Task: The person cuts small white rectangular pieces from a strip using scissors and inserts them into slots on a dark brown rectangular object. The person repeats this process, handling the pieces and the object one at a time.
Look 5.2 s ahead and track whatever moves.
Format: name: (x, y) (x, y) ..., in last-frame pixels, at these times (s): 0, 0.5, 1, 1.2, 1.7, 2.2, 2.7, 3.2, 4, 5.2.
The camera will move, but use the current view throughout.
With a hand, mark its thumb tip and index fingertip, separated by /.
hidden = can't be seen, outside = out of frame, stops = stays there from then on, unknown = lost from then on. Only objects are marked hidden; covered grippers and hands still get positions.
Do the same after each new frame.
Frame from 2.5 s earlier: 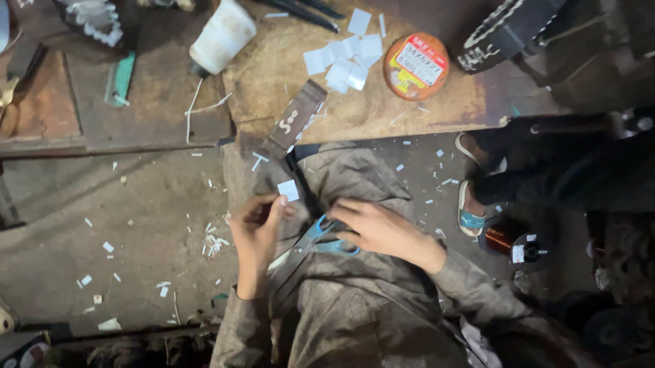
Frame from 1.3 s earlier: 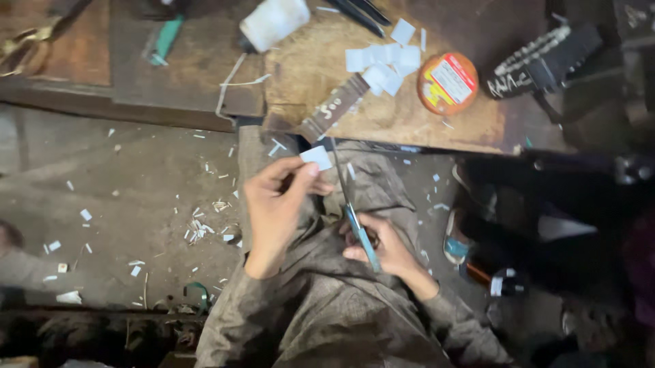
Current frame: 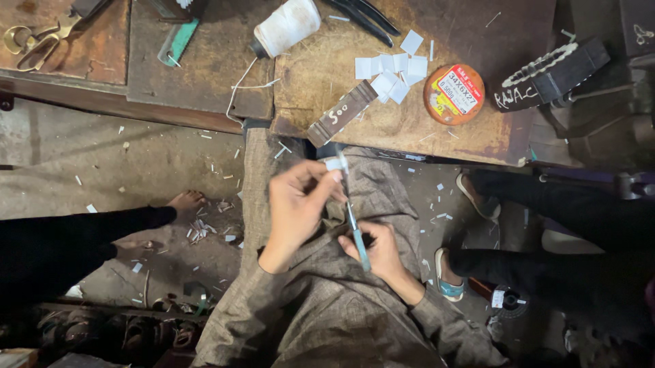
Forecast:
blue-handled scissors: (353, 223) (382, 214) (398, 177) (399, 183) (354, 220) (354, 229) (360, 232) stops
small white insulation piece: (336, 164) (339, 184) (358, 203) (357, 201) (332, 182) (327, 185) (331, 188) (329, 191) (331, 191) (326, 193)
left hand: (335, 174)/(335, 176) (345, 192)/(341, 192) (352, 206)/(350, 202) (351, 206)/(345, 203) (325, 184)/(318, 176) (324, 186)/(325, 180) (327, 189)/(326, 182) (322, 192)/(323, 186) (321, 188)/(316, 180) (318, 191)/(319, 186)
right hand: (343, 239)/(353, 242) (357, 223)/(364, 215) (365, 206)/(371, 187) (365, 204)/(373, 190) (375, 270)/(356, 260) (359, 276)/(358, 260) (364, 265)/(369, 262) (364, 266)/(369, 265) (364, 277)/(360, 270) (362, 268)/(368, 266)

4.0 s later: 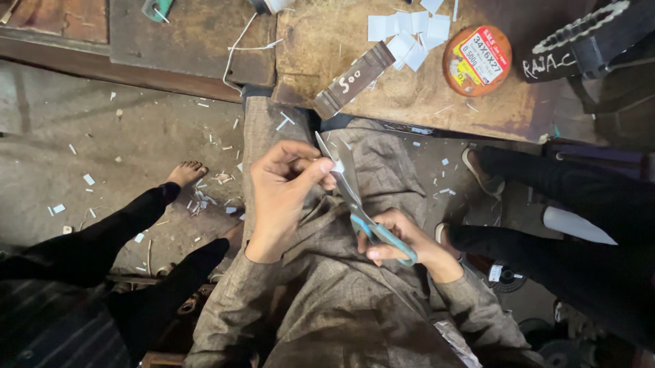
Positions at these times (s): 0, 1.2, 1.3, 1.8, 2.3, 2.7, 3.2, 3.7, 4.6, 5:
blue-handled scissors: (360, 213) (361, 212) (361, 210) (356, 212) (359, 213) (360, 213) (360, 213) (365, 213) (333, 220) (333, 220)
small white insulation piece: (337, 167) (331, 168) (332, 167) (322, 161) (326, 162) (325, 163) (326, 163) (324, 167) (350, 177) (352, 175)
left hand: (326, 163)/(321, 154) (324, 166)/(324, 161) (322, 166)/(323, 159) (316, 163)/(311, 154) (324, 164)/(326, 159) (325, 165)/(327, 158) (327, 165)/(328, 158) (325, 169)/(324, 164) (340, 180)/(337, 174) (340, 175)/(338, 169)
right hand: (369, 255)/(363, 247) (366, 245)/(372, 243) (362, 244)/(370, 243) (365, 255)/(362, 246) (362, 257)/(364, 245) (361, 255)/(365, 246) (359, 248)/(364, 243) (370, 245)/(377, 243) (356, 186)/(359, 181) (360, 188)/(363, 182)

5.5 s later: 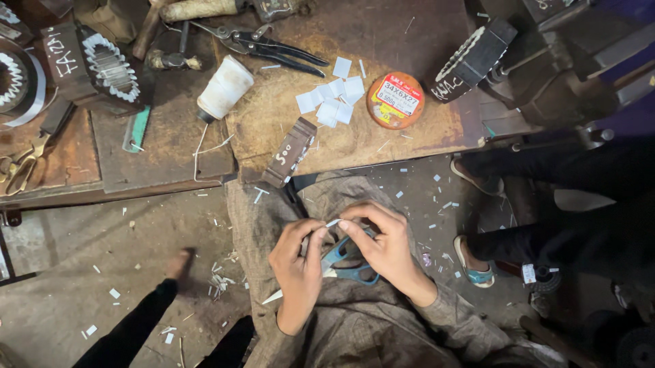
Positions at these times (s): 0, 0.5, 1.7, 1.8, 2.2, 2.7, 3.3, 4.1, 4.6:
dark brown slotted stator core marked 500: (290, 152) (290, 152) (290, 152) (290, 152) (290, 152) (274, 148) stops
small white insulation piece: (333, 223) (337, 225) (330, 224) (332, 224) (344, 216) (303, 165) (305, 167) hidden hidden
left hand: (321, 228)/(318, 225) (328, 229)/(323, 223) (329, 228)/(326, 227) (331, 229)/(328, 229) (336, 216)/(330, 210) (268, 120)/(256, 109) (282, 141)/(263, 128) (289, 140)/(272, 123) (282, 136)/(266, 122)
right hand: (345, 223)/(347, 217) (349, 225)/(351, 222) (341, 239)/(333, 224) (343, 239)/(335, 226) (353, 220)/(354, 211) (310, 170)/(313, 163) (308, 169)/(314, 164) (304, 179)/(307, 167) (307, 177)/(311, 168)

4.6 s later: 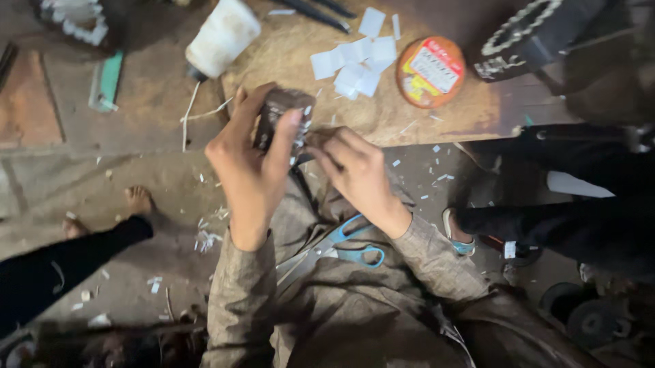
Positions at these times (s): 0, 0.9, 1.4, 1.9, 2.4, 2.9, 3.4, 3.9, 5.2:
blue-handled scissors: (323, 249) (323, 249) (323, 249) (323, 249) (323, 249) (330, 244) (355, 237) (343, 219) (344, 223)
dark brown slotted stator core marked 500: (283, 123) (285, 122) (284, 121) (291, 111) (314, 113) (304, 128) stops
small white insulation piece: hidden (307, 140) (303, 144) (340, 151) (372, 158) (321, 185) (243, 178) (286, 180) (297, 185)
left hand: (293, 109)/(273, 88) (293, 111)/(274, 88) (291, 108)/(273, 86) (306, 93)/(289, 76) (336, 115)/(310, 94) (326, 194)/(330, 195) (247, 186)/(255, 182) (286, 188)/(290, 186) (299, 194)/(300, 192)
right hand: (314, 152)/(319, 143) (317, 147)/(319, 140) (313, 150)/(320, 141) (312, 146)/(318, 137) (379, 163)/(380, 164) (361, 234)/(355, 213) (371, 257)/(364, 235) (342, 260)/(348, 250) (342, 246)/(351, 248)

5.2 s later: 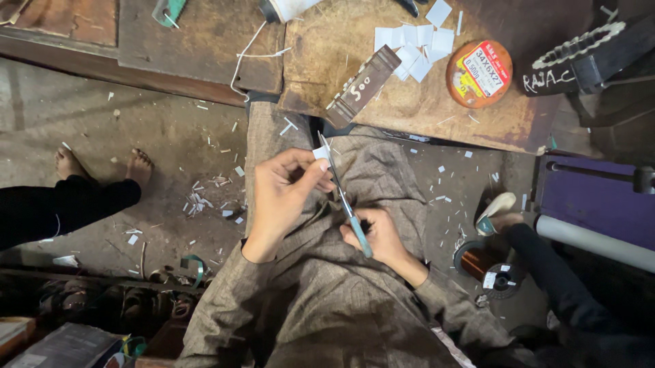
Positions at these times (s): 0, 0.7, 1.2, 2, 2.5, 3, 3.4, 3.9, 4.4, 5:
blue-handled scissors: (348, 210) (346, 226) (325, 222) stops
dark brown slotted stator core marked 500: (362, 87) (362, 87) (362, 87) (362, 87) (362, 87) (362, 87) (360, 77) (331, 80) (332, 84) (335, 80)
small white insulation piece: (321, 154) (317, 194) (362, 192) (390, 159) (353, 177) (375, 176) (357, 122) (342, 105) (342, 112) (344, 110)
left hand: (321, 164)/(322, 163) (319, 200)/(318, 201) (360, 194)/(356, 192) (379, 169)/(376, 164) (344, 179)/(344, 177) (368, 173)/(369, 168) (386, 68)/(376, 38) (339, 54)/(330, 35) (342, 63)/(332, 42) (354, 70)/(342, 46)
right hand: (343, 229)/(351, 234) (348, 247)/(353, 225) (378, 199)/(386, 193) (397, 152)/(403, 152) (370, 189)/(367, 173) (381, 186)/(387, 178) (363, 131)/(370, 123) (350, 113)/(357, 107) (348, 115)/(355, 109) (350, 122)/(352, 111)

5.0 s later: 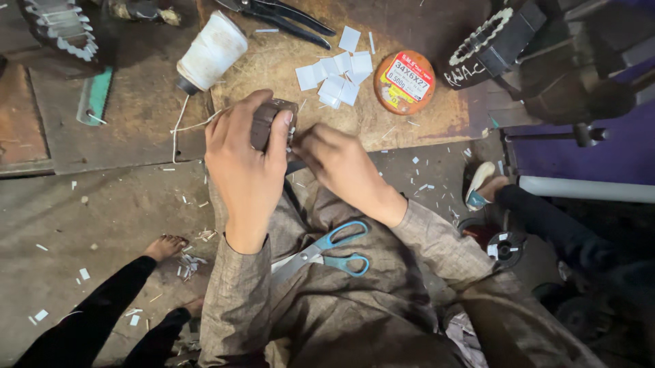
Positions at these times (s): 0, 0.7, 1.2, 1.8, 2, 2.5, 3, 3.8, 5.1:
dark brown slotted stator core marked 500: (272, 127) (274, 126) (278, 126) (283, 134) (285, 135) (283, 132) (291, 105) (277, 128) (277, 128)
small white insulation piece: (348, 93) (348, 93) (348, 93) (348, 93) (348, 93) (348, 93) (351, 96) (322, 204) (322, 199)
left hand: (286, 115)/(268, 97) (288, 113)/(270, 95) (293, 115)/(277, 94) (285, 127)/(284, 105) (292, 129)/(286, 109) (293, 120)/(283, 104) (317, 91)/(298, 78) (319, 205)/(315, 194) (318, 198)/(309, 200)
right hand: (302, 158)/(301, 147) (302, 159)/(308, 149) (300, 155)/(306, 148) (307, 150)/(320, 142) (307, 149)/(321, 142) (314, 136)/(329, 134) (349, 114)/(354, 101) (327, 202)/(327, 196) (326, 199)/(327, 195)

